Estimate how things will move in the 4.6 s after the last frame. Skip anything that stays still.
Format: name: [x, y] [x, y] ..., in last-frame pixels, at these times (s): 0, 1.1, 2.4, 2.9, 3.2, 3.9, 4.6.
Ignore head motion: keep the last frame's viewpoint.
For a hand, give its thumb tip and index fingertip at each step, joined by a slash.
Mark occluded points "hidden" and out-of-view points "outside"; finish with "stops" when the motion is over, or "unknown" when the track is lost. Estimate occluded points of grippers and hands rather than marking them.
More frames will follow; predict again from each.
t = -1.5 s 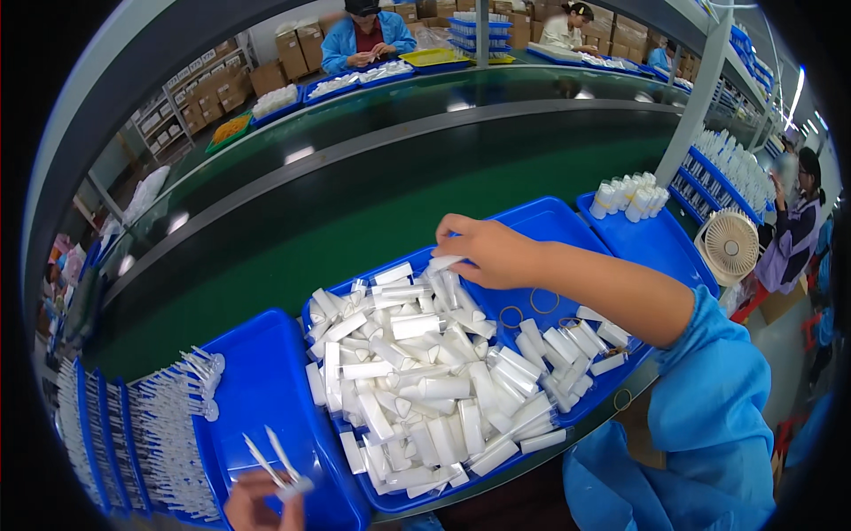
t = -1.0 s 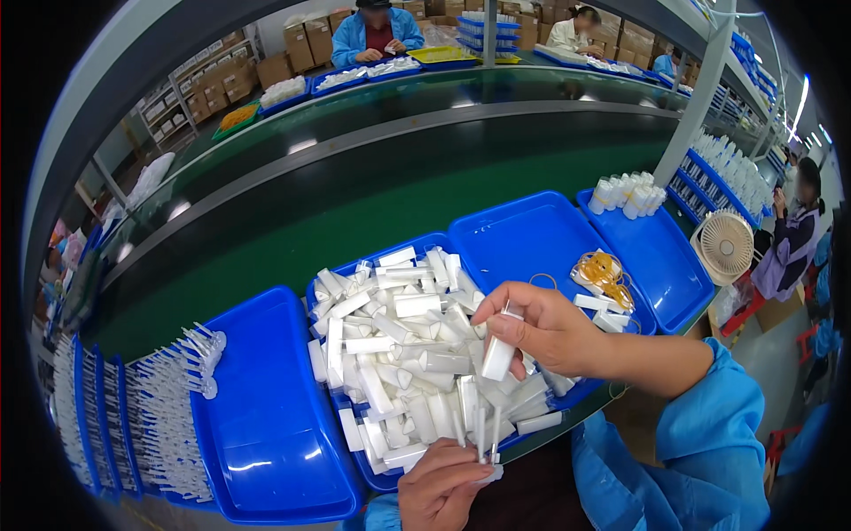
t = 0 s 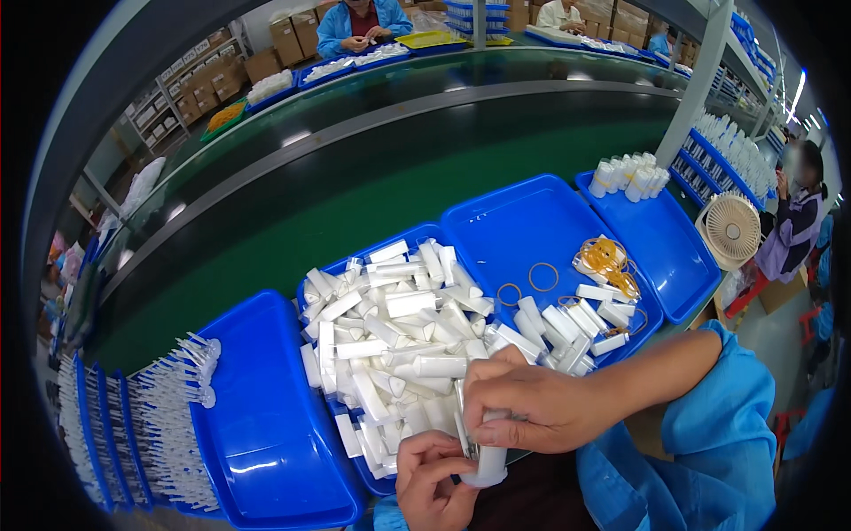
white pronged plastic base: [481, 478] [468, 467] [427, 471] [434, 458] [434, 456] [470, 452] [480, 473]
white wedge-shaped tube: [492, 445] [489, 427] [446, 433] [453, 416] [448, 416] [483, 417] hidden
white wedge-shaped tube: hidden [468, 372] [435, 433] [441, 416] hidden hidden hidden
white wedge-shaped tube: hidden hidden hidden hidden [388, 257] [461, 368] [484, 424]
left hand: [480, 469]/[466, 463] [472, 466]/[470, 459] [436, 467]/[418, 462] [438, 463]/[425, 451] [436, 458]/[432, 452] [465, 454]/[473, 450] [471, 466]/[464, 464]
right hand: [479, 438]/[478, 433] [479, 384]/[452, 387] [390, 291]/[385, 278] [387, 295]/[376, 279] [370, 279]/[377, 264] [423, 361]/[457, 346] [446, 404]/[482, 394]

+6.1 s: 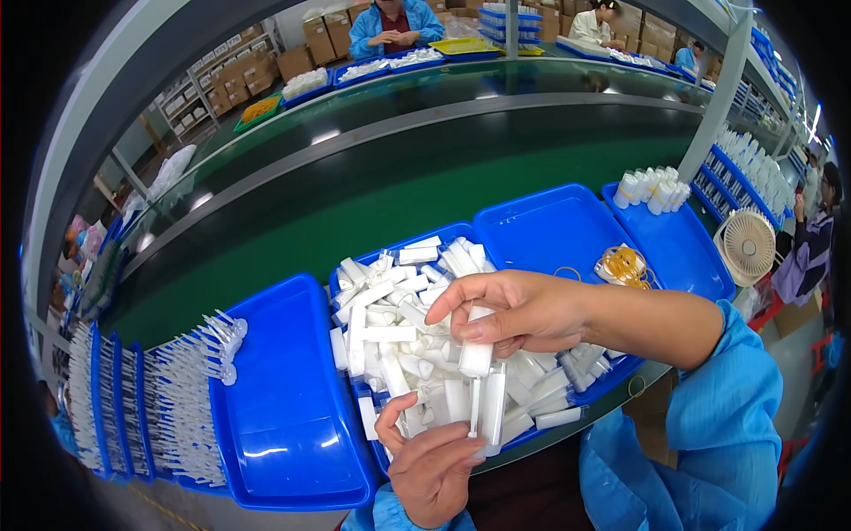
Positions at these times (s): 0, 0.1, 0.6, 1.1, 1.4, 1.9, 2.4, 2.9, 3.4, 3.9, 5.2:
white pronged plastic base: [481, 446] [485, 447] [504, 453] [529, 453] [539, 481] [541, 474] [517, 452] [499, 446] [517, 442] [507, 442] [651, 200]
white wedge-shaped tube: [495, 406] [498, 407] [523, 419] hidden hidden hidden hidden hidden hidden hidden hidden
white wedge-shaped tube: [477, 342] [484, 342] [518, 365] [531, 419] [550, 448] hidden hidden hidden hidden hidden hidden
yellow rubber band: [566, 276] [566, 276] [566, 276] [566, 276] [566, 276] [566, 276] [561, 280] [553, 428] [551, 435] [529, 433] hidden
left hand: [481, 446]/[474, 442] [482, 446]/[475, 442] [508, 461]/[499, 455] [530, 454]/[471, 426] [542, 468]/[486, 406] [573, 497]/[574, 458] [561, 471]/[541, 454] [554, 452]/[532, 435] [538, 442]/[446, 380] [524, 433]/[411, 378] [237, 381]/[224, 355]
right hand: [464, 335]/[430, 323] [473, 333]/[440, 323] [508, 374]/[508, 351] [519, 429]/[520, 410] [540, 465]/[537, 448] [548, 495]/[521, 485] [557, 273]/[556, 265] [564, 401]/[562, 396] [576, 505]/[542, 501] [574, 420]/[526, 374] [645, 198]/[651, 178]

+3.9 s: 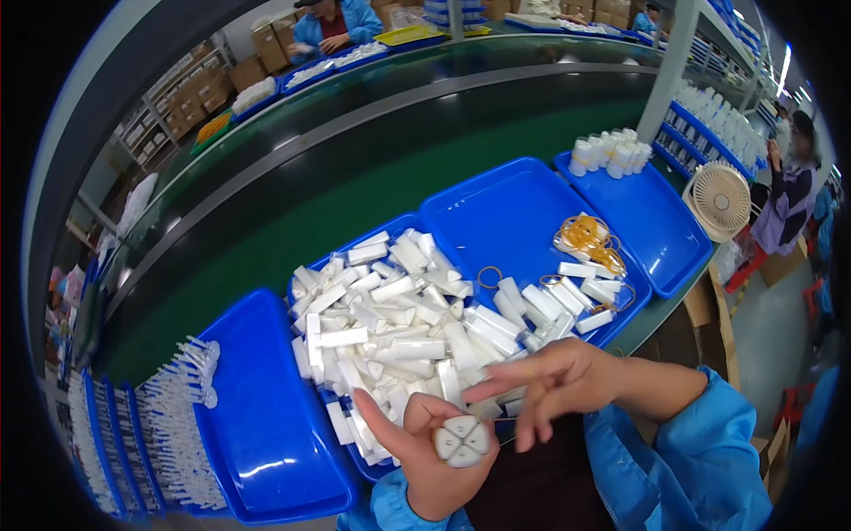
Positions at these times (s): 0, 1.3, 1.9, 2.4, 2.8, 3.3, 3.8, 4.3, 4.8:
white pronged plastic base: [461, 441] [609, 164] stops
white pronged plastic base: hidden hidden [198, 360] [232, 415] [483, 467] [503, 446] [509, 451] [461, 454] [453, 446]
white wedge-shaped tube: hidden hidden [410, 250] [506, 278] [502, 340] [529, 349] [530, 381] [465, 411] [461, 401]
left hand: [490, 426]/[355, 384] [220, 405]/[203, 381] [205, 376]/[193, 361] [239, 427]/[228, 429] [485, 471]/[477, 466] [506, 448]/[503, 444] [509, 458]/[512, 452] [470, 451]/[451, 446] [465, 447]/[450, 434]
right hand: [534, 411]/[476, 367] [602, 162]/[606, 141] [419, 282]/[421, 247] [490, 294]/[470, 243] [494, 335]/[470, 290] [522, 340]/[512, 330] [529, 362]/[526, 359] [441, 295]/[425, 260] [445, 298]/[424, 269]

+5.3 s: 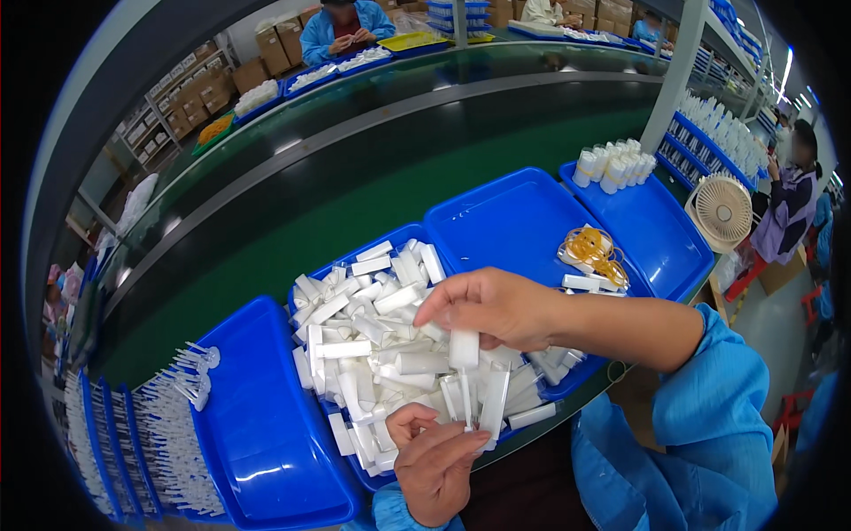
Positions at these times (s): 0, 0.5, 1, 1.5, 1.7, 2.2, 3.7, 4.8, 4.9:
white pronged plastic base: [479, 441] [487, 454] [469, 472] [436, 461] [448, 452] [466, 443] [427, 453] [475, 455] [475, 455]
white wedge-shaped tube: [493, 404] [505, 418] [494, 445] hidden hidden hidden hidden hidden hidden
white wedge-shaped tube: [464, 339] [488, 366] [469, 430] [440, 415] [462, 407] [484, 400] hidden hidden hidden
white wedge-shaped tube: hidden hidden hidden [388, 290] [412, 302] [461, 336] [428, 409] [487, 412] [488, 412]
white wedge-shaped tube: hidden hidden hidden hidden hidden hidden [364, 267] [444, 351] [449, 348]
left hand: [482, 444]/[485, 437] [487, 455]/[487, 449] [472, 459]/[448, 453] [442, 462]/[424, 449] [452, 454]/[444, 446] [465, 443]/[462, 435] [432, 453]/[417, 443] [480, 458]/[472, 449] [480, 456]/[472, 447]
right hand: [434, 320]/[420, 324] [466, 362]/[475, 350] [453, 425]/[453, 407] [391, 299]/[382, 289] [407, 303]/[393, 293] [444, 323]/[424, 319] [377, 273]/[364, 258] [418, 343]/[408, 337] [428, 340]/[419, 335]

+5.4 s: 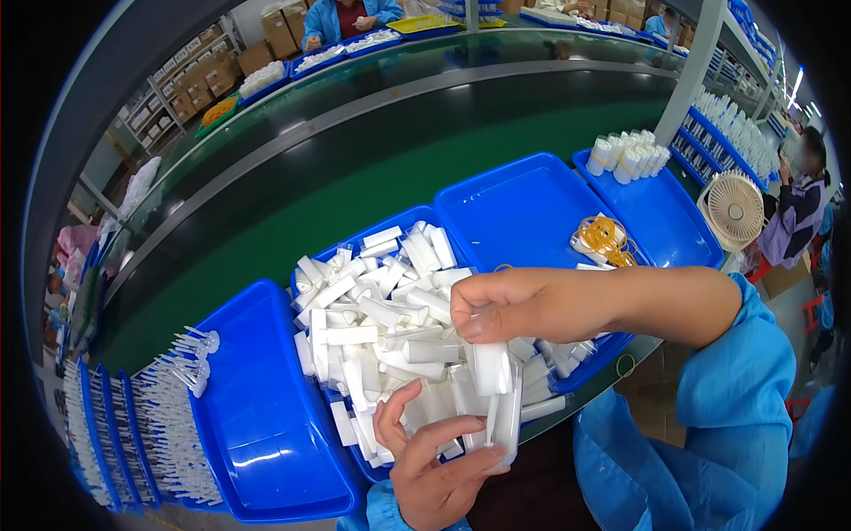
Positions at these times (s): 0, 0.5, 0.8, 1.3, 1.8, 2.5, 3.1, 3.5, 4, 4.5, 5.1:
white pronged plastic base: [495, 463] [499, 453] [496, 451] [484, 457] [488, 488] [439, 447] [410, 464] [445, 475] [442, 443] [418, 469] [443, 438]
white wedge-shaped tube: [491, 360] [498, 374] [496, 395] [483, 417] hidden hidden hidden hidden hidden hidden hidden
yellow rubber band: hidden [503, 276] [503, 276] [503, 276] [503, 276] [473, 258] [475, 413] [504, 431] [473, 460] [451, 459] [419, 451]
left hand: [501, 460]/[493, 452] [506, 454]/[462, 432] [518, 451]/[432, 429] [437, 434]/[458, 367] [496, 464]/[486, 410] [468, 463]/[442, 409] [475, 456]/[442, 440] [506, 499]/[485, 487] [468, 429]/[352, 373] [478, 440]/[316, 410] [478, 429]/[348, 414]
right hand: [464, 334]/[460, 338] [478, 366]/[478, 351] [477, 390]/[483, 383] [470, 432]/[454, 397] [493, 498]/[433, 482] [483, 264]/[483, 255] [502, 418]/[484, 408] [514, 404]/[496, 390] [539, 505]/[459, 504] [472, 476]/[394, 434] [448, 468]/[434, 425]

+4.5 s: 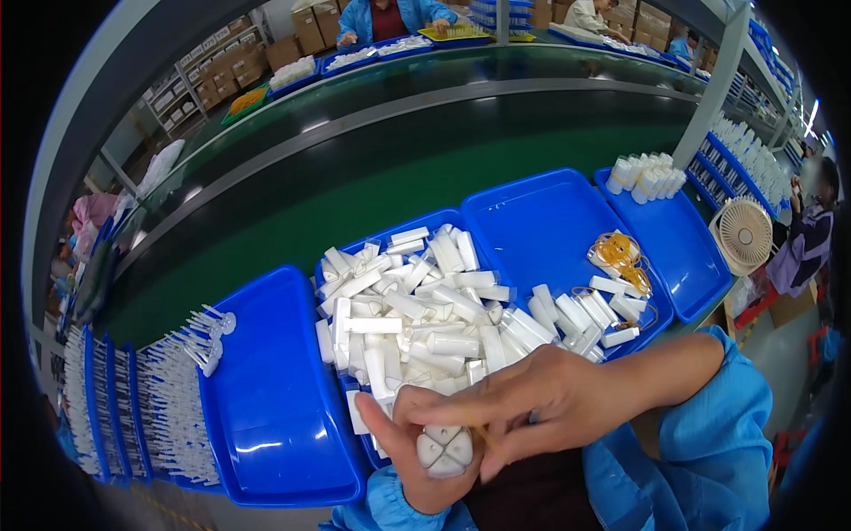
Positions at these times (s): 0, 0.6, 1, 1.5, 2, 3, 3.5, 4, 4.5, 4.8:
white pronged plastic base: [444, 449] [468, 421] [497, 382] [540, 341] [634, 180] [638, 191] stops
white pronged plastic base: hidden hidden hidden hidden hidden [230, 409] [424, 470] [536, 452] [543, 452] [553, 468]
white wedge-shaped tube: hidden hidden hidden hidden hidden [544, 307] [543, 277] [564, 348] [577, 364] [597, 405]
yellow rubber band: [481, 435] [446, 431] [476, 382] [520, 345] hidden hidden hidden hidden hidden hidden
left hand: [494, 431]/[341, 391] [492, 423]/[375, 395] [492, 454]/[332, 376] [489, 524]/[382, 397] [223, 405]/[211, 384] [225, 411]/[220, 399] [429, 477]/[397, 461] [531, 449]/[534, 443] [537, 451]/[543, 444] [545, 472]/[552, 469]
right hand: [490, 462]/[423, 414] [464, 456]/[456, 412] [496, 412]/[483, 372] [549, 377]/[528, 354] [628, 182]/[631, 161] [551, 306]/[533, 300] [556, 279]/[541, 273] [561, 347]/[539, 299] [579, 349]/[566, 339] [598, 391]/[592, 385]

